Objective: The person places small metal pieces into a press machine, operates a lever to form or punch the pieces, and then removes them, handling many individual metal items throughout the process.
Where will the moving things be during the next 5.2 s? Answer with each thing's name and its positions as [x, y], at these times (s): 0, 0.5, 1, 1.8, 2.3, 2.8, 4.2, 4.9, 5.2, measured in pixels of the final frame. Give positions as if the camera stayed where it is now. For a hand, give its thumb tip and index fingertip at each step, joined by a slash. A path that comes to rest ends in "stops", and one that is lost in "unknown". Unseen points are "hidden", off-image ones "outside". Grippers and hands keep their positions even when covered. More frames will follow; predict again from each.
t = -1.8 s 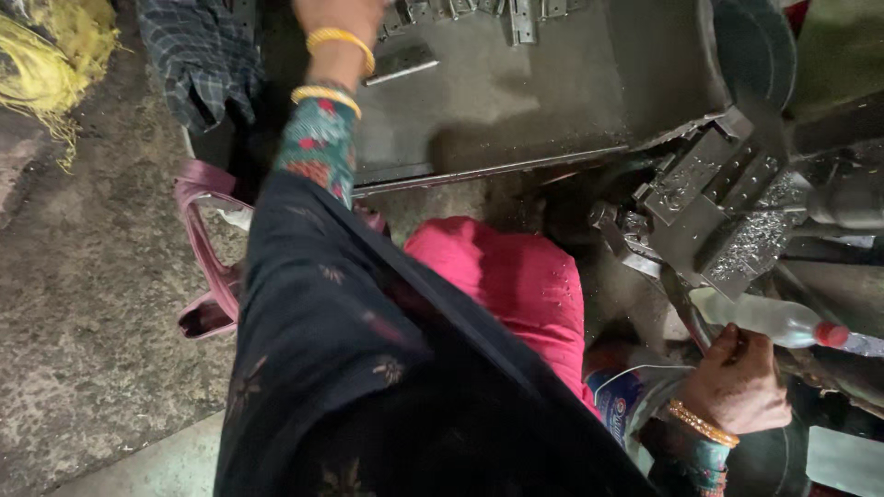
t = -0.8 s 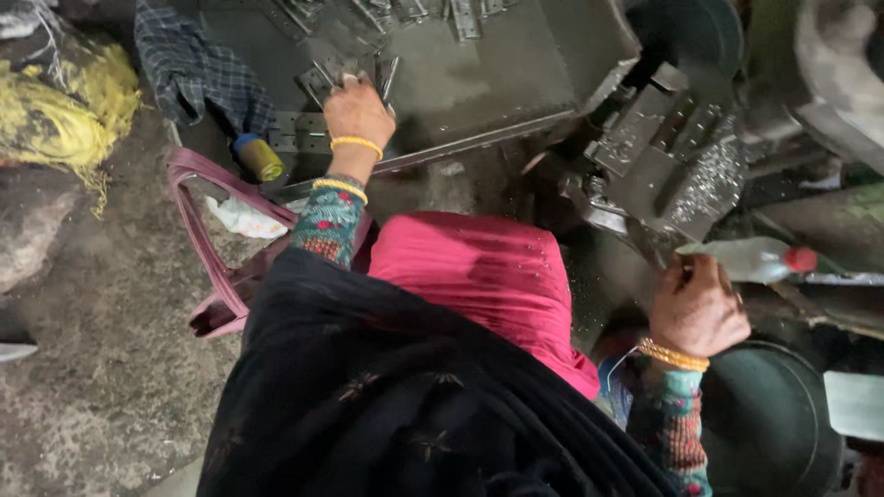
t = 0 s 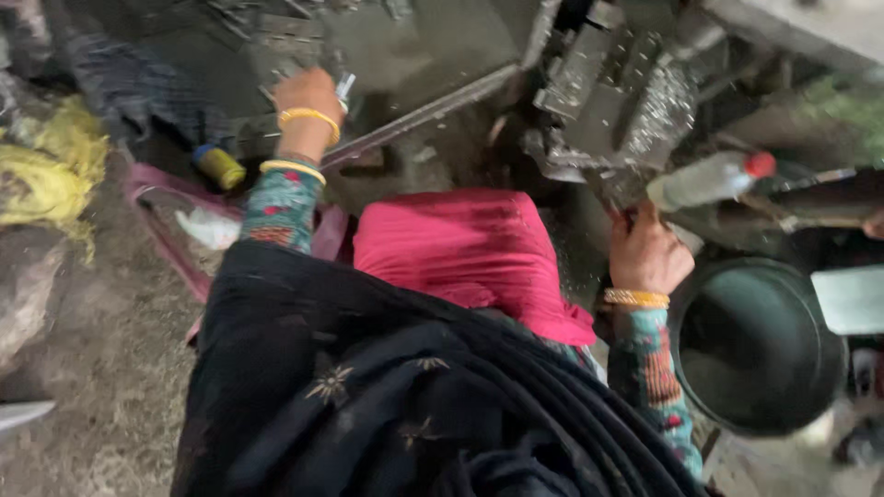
bent metal press lever: [610, 204] [597, 211] [586, 223] [581, 237] [581, 234] [591, 228] [580, 228] [584, 217] [578, 237]
perforated steel hinge: [338, 91] [597, 71] [606, 82] [606, 91] [606, 87] [612, 77] [599, 92] [602, 85] [595, 95]
left hand: [336, 99]/[330, 97] [573, 132]/[572, 103] [598, 138]/[587, 120] [585, 131]/[589, 107] [589, 118]/[597, 94] [596, 117]/[600, 86] [587, 132]/[583, 102] [586, 121]/[586, 106] [584, 132]/[584, 109]
right hand: [617, 217]/[636, 215] [596, 221]/[620, 213] [585, 250]/[608, 247] [576, 256]/[593, 257] [575, 256]/[596, 261] [587, 244]/[619, 233] [573, 254]/[593, 255] [585, 249]/[604, 255] [569, 254]/[589, 259]

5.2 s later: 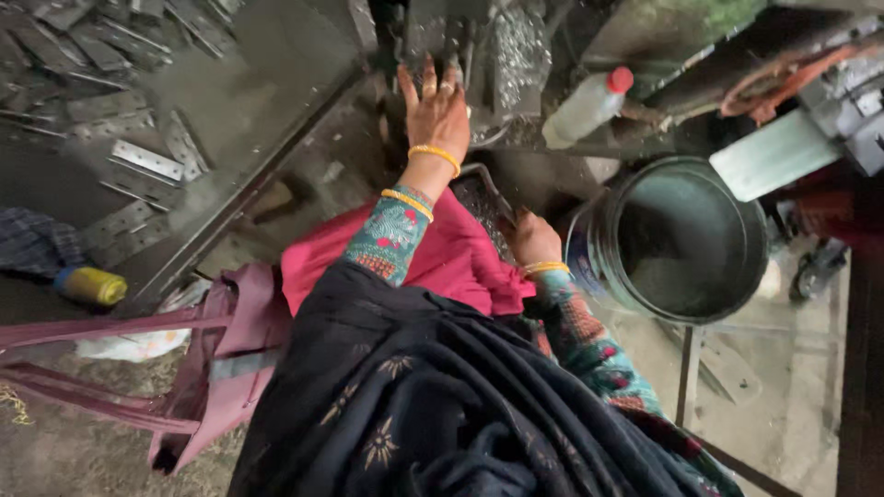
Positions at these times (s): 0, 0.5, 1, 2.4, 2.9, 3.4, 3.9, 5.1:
bent metal press lever: [499, 199] [497, 198] [496, 199] [480, 158] [490, 162] [497, 164] [496, 200] [489, 185]
perforated steel hinge: [457, 58] [455, 46] [451, 31] hidden hidden hidden hidden hidden
perforated steel hinge: [185, 144] [185, 144] [185, 144] [386, 86] [496, 139] [458, 48] [465, 40] [462, 38]
left hand: [461, 99]/[454, 75] [458, 90]/[455, 59] [460, 68]/[455, 44] [388, 110]/[379, 84] [484, 147]/[481, 131] [456, 114]/[443, 95] [461, 101]/[450, 69] [453, 82]/[454, 58]
right hand: [497, 218]/[517, 216] [496, 223]/[517, 220] [497, 225]/[516, 224] [484, 181]/[500, 141] [500, 175]/[513, 128] [505, 178]/[518, 167] [495, 224]/[511, 217] [502, 210]/[521, 209]

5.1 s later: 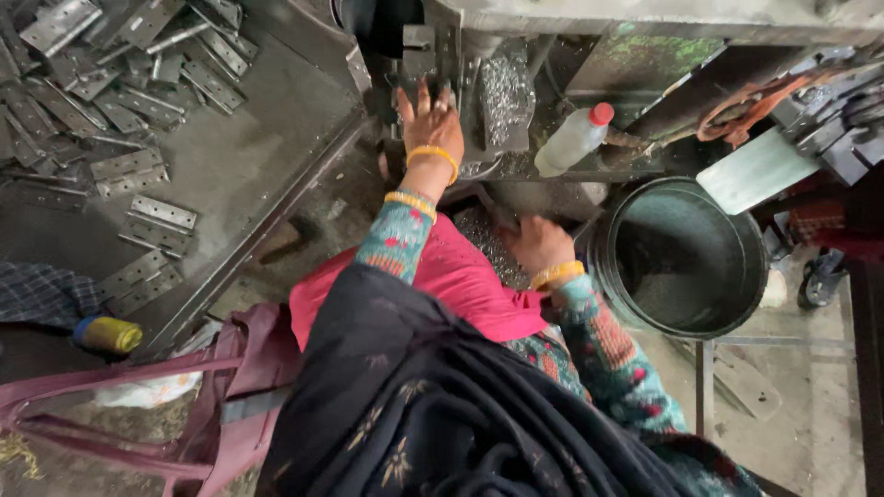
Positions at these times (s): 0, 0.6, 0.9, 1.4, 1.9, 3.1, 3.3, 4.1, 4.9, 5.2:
bent metal press lever: [493, 214] [500, 232] [493, 220] [496, 204] [494, 203] [489, 203] [498, 227] [484, 217] [480, 207] [474, 203]
perforated steel hinge: [453, 86] [459, 69] [453, 84] [463, 81] [444, 119] [454, 85] [453, 81] hidden hidden hidden
perforated steel hinge: [163, 213] [163, 213] [163, 213] [163, 213] [163, 213] [163, 213] [163, 213] [163, 213] [222, 192] [210, 193]
left hand: [449, 122]/[448, 99] [454, 99]/[451, 79] [451, 115]/[444, 95] [474, 121]/[464, 89] [447, 148]/[443, 133] [445, 113]/[441, 92] [447, 118]/[442, 91] [416, 169]/[411, 140] [230, 208]/[194, 196] [221, 208]/[189, 193]
right hand: [507, 237]/[526, 235] [497, 246]/[516, 239] [498, 234]/[517, 217] [507, 190]/[523, 184] [503, 198]/[524, 192] [499, 233]/[523, 237] [494, 246]/[511, 243] [494, 239]/[510, 226] [492, 193]/[505, 193] [489, 195]/[503, 193]

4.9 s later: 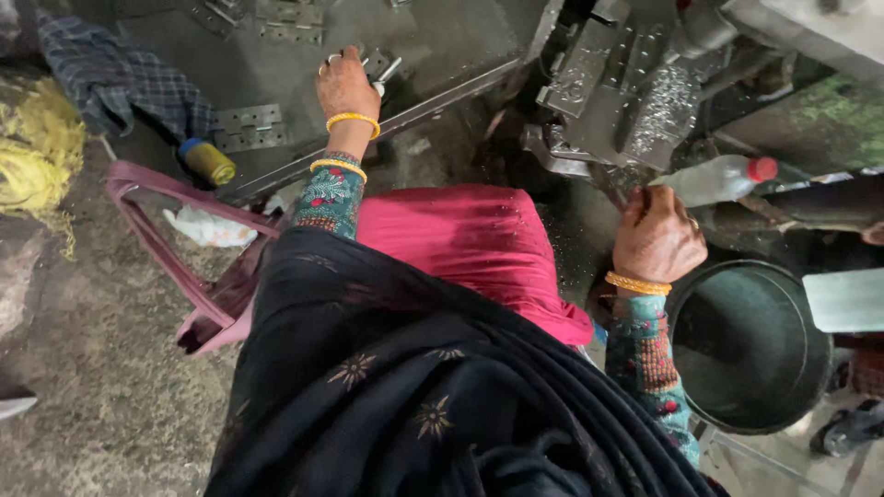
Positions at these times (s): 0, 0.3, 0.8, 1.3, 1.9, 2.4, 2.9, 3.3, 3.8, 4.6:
bent metal press lever: [619, 197] [617, 190] [622, 191] [633, 196] [622, 201] [605, 225] [602, 225] [596, 231] [591, 232] [586, 240]
perforated steel hinge: [377, 68] [365, 63] [352, 65] [408, 43] [634, 83] [634, 91] [632, 88] [633, 85] [634, 76] [642, 58]
left hand: [374, 86]/[351, 58] [365, 82]/[347, 54] [347, 75]/[338, 72] [384, 42]/[385, 28] [608, 143]/[605, 129] [613, 129]/[613, 115] [613, 128]/[609, 117] [616, 123]/[613, 110] [613, 116]/[610, 106] [625, 91]/[623, 83]
right hand: [640, 189]/[652, 195] [637, 190]/[650, 194] [638, 192]/[652, 195] [650, 192]/[663, 202] [625, 216]/[650, 213] [599, 250]/[615, 261] [599, 243]/[616, 253] [591, 249]/[605, 261] [585, 254]/[600, 263] [578, 257]/[591, 263]

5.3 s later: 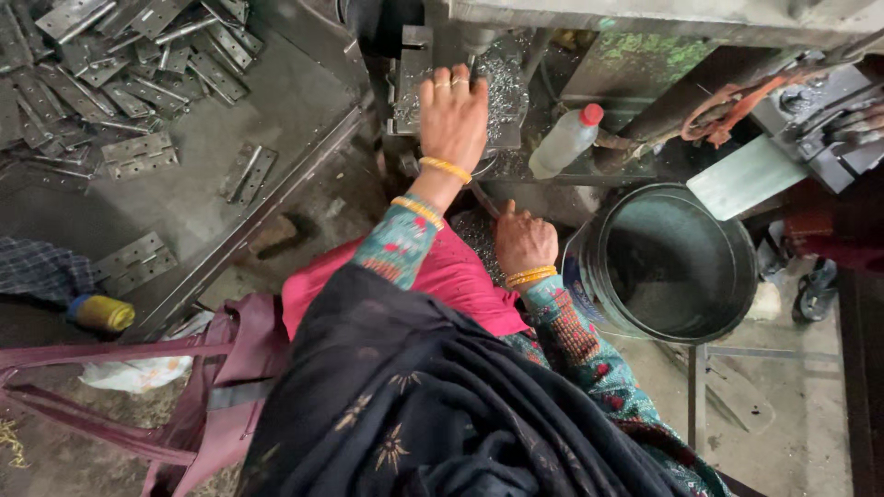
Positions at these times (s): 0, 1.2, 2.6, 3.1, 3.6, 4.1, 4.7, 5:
perforated steel hinge: [466, 73] [448, 89] hidden hidden hidden hidden hidden hidden
perforated steel hinge: [249, 173] [249, 173] [249, 173] [250, 168] [299, 134] [454, 99] stops
left hand: [477, 110]/[474, 92] [450, 127]/[446, 116] [406, 157]/[405, 140] [257, 182]/[232, 177] [299, 148]/[284, 131] [467, 157]/[456, 136] [463, 139]/[451, 111] [466, 144]/[452, 118]
right hand: [505, 220]/[514, 211] [499, 248]/[513, 245] [496, 233]/[516, 222] [490, 217]/[507, 202] [494, 213]/[514, 205] [498, 216]/[519, 209] [507, 238]/[526, 229] [501, 242]/[519, 237]

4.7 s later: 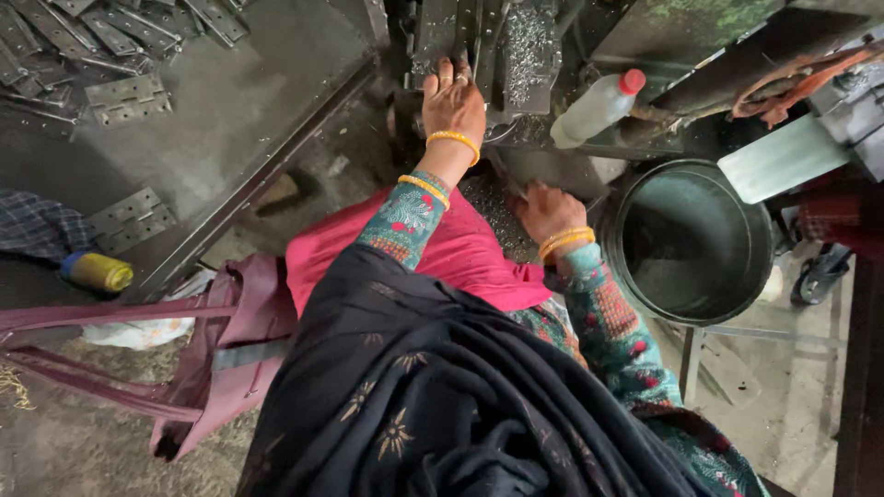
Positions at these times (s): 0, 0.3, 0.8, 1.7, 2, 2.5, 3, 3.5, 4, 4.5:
bent metal press lever: [504, 177] [505, 183] [500, 196] [499, 187] [498, 190] [498, 196] [498, 198] [499, 174] stops
perforated steel hinge: [470, 48] [470, 52] [465, 54] [465, 37] [465, 37] [466, 38] [469, 30] [468, 94] [478, 89] [458, 59]
left hand: [473, 96]/[461, 62] [476, 101]/[461, 70] [462, 98]/[457, 69] [458, 87]/[455, 58] [458, 81]/[455, 49] [457, 79]/[456, 49] [459, 65]/[456, 41] [468, 114]/[462, 84] [472, 109]/[460, 91] [455, 81]/[450, 65]
right hand: [513, 207]/[533, 199] [505, 211]/[525, 207] [502, 216]/[519, 218] [501, 203]/[516, 204] [500, 212]/[514, 213] [496, 213]/[513, 212] [498, 224]/[513, 218] [511, 193]/[528, 183] [515, 193]/[526, 186] [517, 196]/[528, 190]

